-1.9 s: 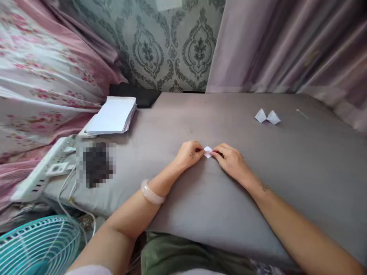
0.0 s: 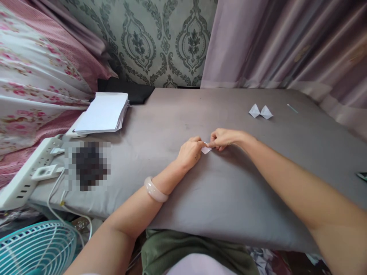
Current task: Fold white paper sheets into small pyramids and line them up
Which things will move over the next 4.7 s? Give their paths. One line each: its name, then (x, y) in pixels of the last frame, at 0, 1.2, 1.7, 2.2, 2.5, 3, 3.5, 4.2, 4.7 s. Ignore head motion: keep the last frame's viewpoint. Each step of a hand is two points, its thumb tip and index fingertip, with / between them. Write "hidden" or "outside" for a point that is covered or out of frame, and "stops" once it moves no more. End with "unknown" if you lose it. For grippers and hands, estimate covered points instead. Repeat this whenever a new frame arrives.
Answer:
small folded white paper pyramid: (206, 149) (206, 149) (207, 147) (209, 143) (209, 136) (205, 140) (206, 141) (204, 145) (203, 143)
left hand: (201, 147)/(208, 148) (201, 146)/(200, 144) (207, 147)/(205, 145) (210, 141)/(207, 137) (211, 140)/(207, 139) (203, 141)/(202, 141) (204, 143)/(201, 146) (201, 148)/(202, 150) (201, 146)/(201, 147)
right hand: (207, 150)/(212, 146) (211, 149)/(211, 147) (210, 148)/(210, 143) (211, 143)/(210, 144) (212, 138)/(213, 137) (209, 143)/(208, 137) (209, 143)/(209, 146) (207, 149)/(205, 149) (206, 146)/(203, 148)

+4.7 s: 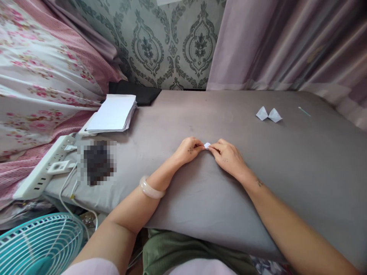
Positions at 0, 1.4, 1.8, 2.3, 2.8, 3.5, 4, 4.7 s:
left hand: (205, 148)/(205, 149) (204, 146)/(203, 145) (204, 147)/(206, 148) (212, 150)/(209, 151) (214, 147)/(206, 150) (208, 150)/(206, 148) (208, 147)/(210, 143) (205, 145)/(207, 146)
right hand: (210, 148)/(207, 150) (209, 145)/(212, 144) (210, 147)/(210, 145) (211, 146)/(215, 145) (212, 146)/(213, 152) (210, 150)/(209, 148) (212, 149)/(209, 145) (216, 146)/(212, 148)

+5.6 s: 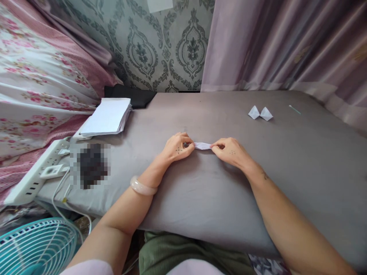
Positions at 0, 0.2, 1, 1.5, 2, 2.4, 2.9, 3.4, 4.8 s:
small folded white paper pyramid: (203, 146) (203, 146) (201, 144) (194, 141) (192, 142) (190, 142) (191, 142) (190, 143) (190, 140)
left hand: (192, 145)/(194, 148) (196, 144)/(193, 148) (193, 143)/(197, 141) (189, 136)/(191, 134) (193, 134)/(192, 136) (192, 134)/(191, 137) (193, 135)/(194, 136) (192, 133)/(191, 138) (188, 127)/(193, 133)
right hand: (215, 148)/(210, 150) (212, 146)/(211, 151) (207, 146)/(207, 151) (202, 151)/(196, 152) (198, 154)/(194, 155) (197, 153)/(193, 153) (197, 152)/(194, 151) (196, 154)/(193, 154) (195, 151)/(194, 151)

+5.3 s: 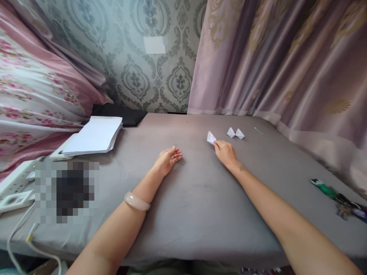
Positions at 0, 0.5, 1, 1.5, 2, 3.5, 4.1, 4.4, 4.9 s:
small folded white paper pyramid: (211, 138) (222, 131) stops
left hand: (176, 147)/(178, 150) (179, 150)/(179, 150) (179, 150)/(180, 150) (179, 150)/(180, 151) (182, 156)/(181, 156) (98, 146)/(95, 148) (98, 146)/(92, 146) (96, 140)/(87, 146) (90, 144)/(90, 148)
right hand: (215, 144)/(212, 143) (225, 137)/(222, 136) (224, 135)/(222, 134) (199, 156)/(197, 152) (186, 165)/(184, 161) stops

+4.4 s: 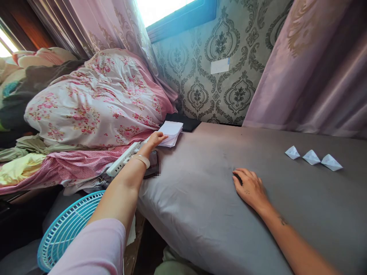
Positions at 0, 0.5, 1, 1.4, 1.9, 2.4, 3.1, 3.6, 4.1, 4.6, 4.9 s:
white paper sheet: (171, 132) (171, 132) (174, 132) (210, 136) (232, 171) (245, 173) (245, 172) (243, 172) (247, 165) stops
left hand: (168, 137)/(163, 140) (164, 139)/(163, 142) (169, 133)/(174, 128) (198, 142)/(198, 138) (219, 176)/(219, 167) (222, 166)/(215, 163) (238, 177)/(241, 171) (231, 173)/(232, 167) (237, 168)/(238, 170) (239, 162)/(236, 164) (237, 165)/(235, 164)
right hand: (235, 176)/(232, 174) (235, 177)/(232, 174) (235, 176)/(232, 174) (240, 176)/(236, 173) (246, 183)/(238, 168) unknown

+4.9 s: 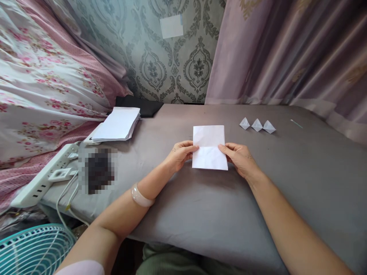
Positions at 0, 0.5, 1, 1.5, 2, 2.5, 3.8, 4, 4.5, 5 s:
left hand: (201, 147)/(198, 146) (199, 149)/(199, 145) (193, 155)/(201, 148) (198, 157)/(202, 159) (199, 153)/(198, 157) (198, 152)/(196, 156) (199, 157)/(203, 154) (199, 155)/(202, 154) (197, 157)/(200, 151) (198, 156)/(197, 153)
right hand: (218, 146)/(218, 151) (218, 148)/(217, 147) (220, 153)/(223, 146) (224, 149)/(221, 151) (218, 152)/(226, 162) (217, 152)/(223, 160) (201, 164)/(202, 153) (197, 168)/(205, 154) (207, 163)/(214, 160) (214, 157)/(222, 140)

